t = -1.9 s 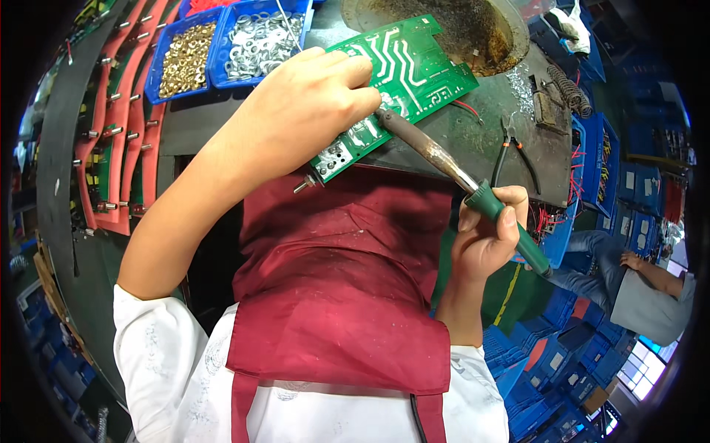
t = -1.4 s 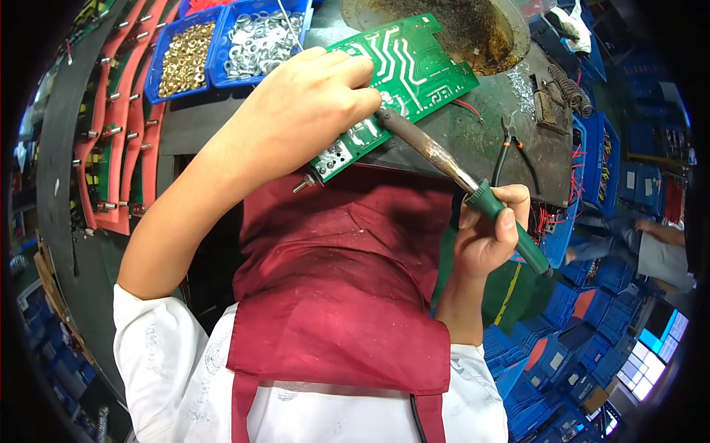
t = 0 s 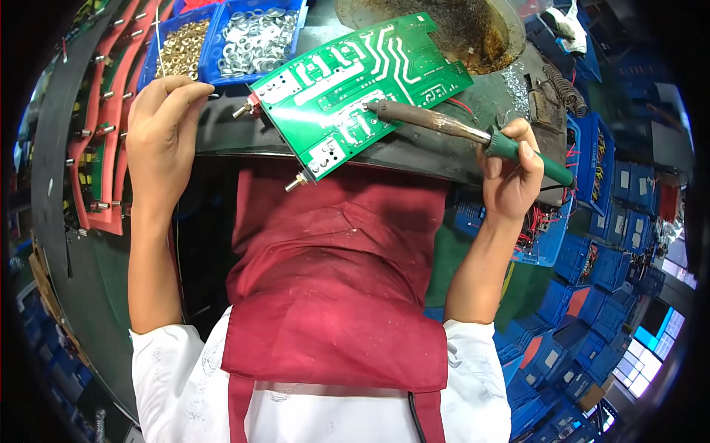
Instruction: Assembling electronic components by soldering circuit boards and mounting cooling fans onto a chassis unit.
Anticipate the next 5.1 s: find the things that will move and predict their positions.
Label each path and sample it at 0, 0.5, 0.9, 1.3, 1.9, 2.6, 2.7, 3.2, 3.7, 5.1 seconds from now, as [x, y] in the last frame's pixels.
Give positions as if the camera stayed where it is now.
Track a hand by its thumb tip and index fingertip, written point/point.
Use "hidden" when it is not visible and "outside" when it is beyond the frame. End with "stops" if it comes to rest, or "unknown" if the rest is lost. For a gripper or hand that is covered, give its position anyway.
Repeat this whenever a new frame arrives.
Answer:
green circuit board: [355, 91] [355, 91] [355, 91] [355, 91] [355, 91] [366, 81] [366, 81] [366, 87] [390, 108] hidden
green-handled soldering iron: [475, 135] [485, 138] [559, 168] stops
solder wire: [160, 50] [172, 29] [164, 22] [183, 13] [194, 29] stops
black and orange cutting pliers: [510, 147] [510, 147] [510, 147] [510, 147] [489, 148] [401, 135] [401, 135] [498, 133] [497, 157] [512, 128]
left hand: [198, 99]/[204, 88] [219, 73]/[223, 58] [222, 52]/[223, 45] [239, 56]/[239, 42] [276, 88]/[280, 63] [357, 153]/[364, 99] [358, 154]/[366, 99] [358, 149]/[378, 46] [362, 185]/[417, 90] unknown
right hand: [528, 141]/[505, 131] [544, 151]/[522, 136] [581, 223]/[569, 195] [559, 192]/[557, 180] [483, 172]/[510, 148] [410, 167]/[436, 131] [406, 170]/[433, 135] [517, 164]/[481, 134] [503, 195]/[534, 163] [172, 129]/[160, 96]

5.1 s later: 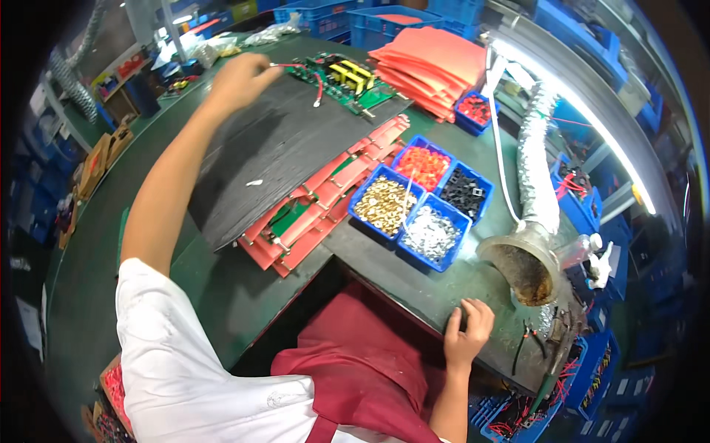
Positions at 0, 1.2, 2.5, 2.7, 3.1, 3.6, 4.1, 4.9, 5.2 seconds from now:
green circuit board: [346, 82] [504, 197] [551, 286] [546, 280] stops
black foam sheet: [277, 150] [277, 150] [277, 150] [277, 150] [277, 150] [275, 109] [388, 25] [450, 58] [450, 58]
left hand: [277, 73]/[264, 73] [479, 200]/[501, 170] [546, 316]/[548, 287] [539, 318]/[545, 280] [185, 165]/[184, 182] [177, 127]/[186, 124] [375, 18]/[376, 16] [461, 136]/[461, 133] [448, 167]/[453, 163]
right hand: [460, 312]/[467, 303] [510, 386]/[558, 381] [580, 324]/[568, 311] [575, 316]/[563, 303] [539, 361]/[543, 349] [520, 337]/[523, 328] [512, 306]/[516, 301] [507, 295]/[512, 293] [498, 305]/[504, 300]

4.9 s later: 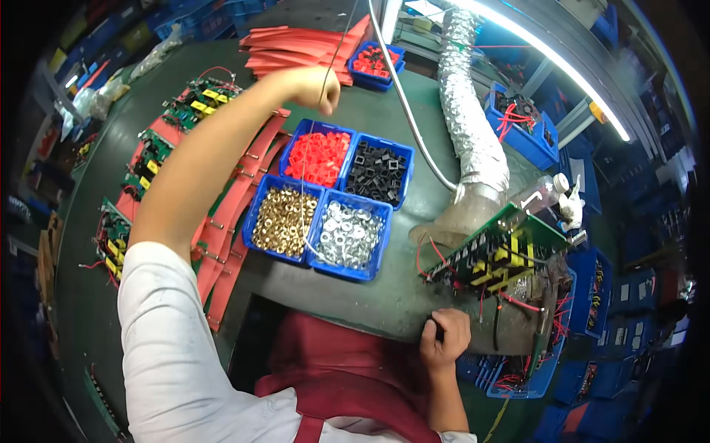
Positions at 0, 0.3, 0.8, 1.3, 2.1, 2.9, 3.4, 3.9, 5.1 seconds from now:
red plastic insulator: hidden hidden hidden [306, 102] [483, 156] [455, 148] stops
left hand: [324, 112]/[326, 107] [311, 163]/[318, 155] [304, 167]/[303, 168] [326, 138]/[323, 133] [590, 298]/[575, 273] [529, 350]/[538, 333] [494, 375]/[496, 369] [504, 372]/[506, 368] [513, 398]/[515, 392]
right hand: [428, 319]/[435, 315] [408, 348]/[411, 345] [356, 192]/[361, 182] [378, 188]/[384, 185] [613, 316]/[614, 297] [596, 384]/[596, 379] [532, 397]/[537, 394] [553, 387]/[553, 384] [594, 425]/[600, 424]

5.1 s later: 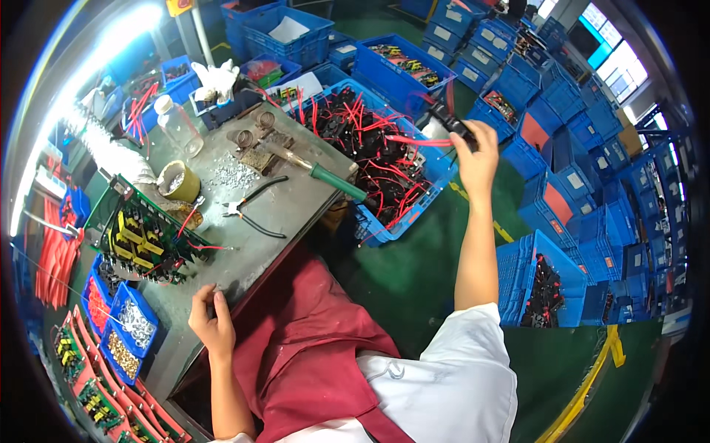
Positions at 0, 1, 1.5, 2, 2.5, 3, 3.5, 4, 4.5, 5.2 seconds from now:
black fan panel with red wires: [453, 124] [137, 375] [122, 355] [108, 347] [113, 333] [71, 201] [82, 200] [79, 201] [78, 204] [86, 206]

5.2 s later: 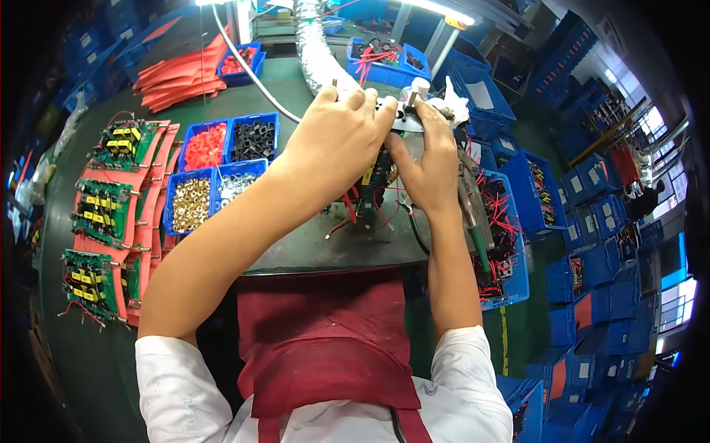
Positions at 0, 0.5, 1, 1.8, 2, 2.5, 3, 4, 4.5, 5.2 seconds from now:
black fan panel with red wires: [394, 116] [366, 112] stops
silver washer: hidden hidden hidden hidden [135, 215] [262, 87] hidden hidden hidden hidden
silver washer: hidden hidden hidden hidden hidden hidden [413, 85] hidden hidden [422, 253]
brass nut: hidden hidden hidden hidden hidden hidden [209, 135] [306, 89] [287, 227] [307, 223]
left hand: [369, 135]/[377, 108] [176, 134]/[177, 111] [136, 226]/[140, 227] [138, 223]/[140, 221] [141, 222]/[143, 221] [156, 209]/[158, 209] [199, 135]/[207, 129] [307, 92]/[314, 86] [294, 230]/[298, 220] [312, 222]/[315, 216]
right hand: [391, 136]/[420, 104] [215, 219]/[214, 217] [186, 209]/[188, 208] [176, 206]/[176, 202] [146, 214]/[143, 210] [270, 84]/[272, 77] [414, 81]/[410, 78] [458, 115]/[455, 113] [444, 263]/[447, 264] [425, 254]/[426, 249]

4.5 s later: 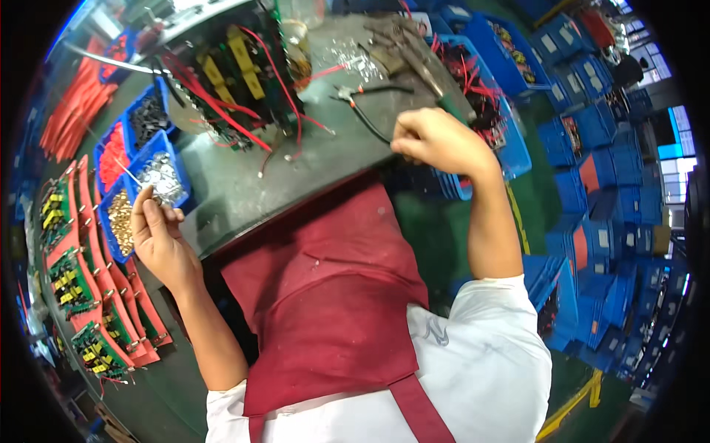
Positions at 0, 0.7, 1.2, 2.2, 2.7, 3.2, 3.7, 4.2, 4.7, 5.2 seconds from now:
black fan panel with red wires: [200, 13] [200, 13] [200, 13] outside outside outside outside stops
brass nut: [155, 197] [179, 176] [40, 127] hidden hidden hidden hidden hidden hidden hidden
left hand: [145, 204]/[150, 187] [164, 178]/[170, 167] unknown
right hand: [397, 150]/[403, 150] [334, 150]/[333, 139] unknown

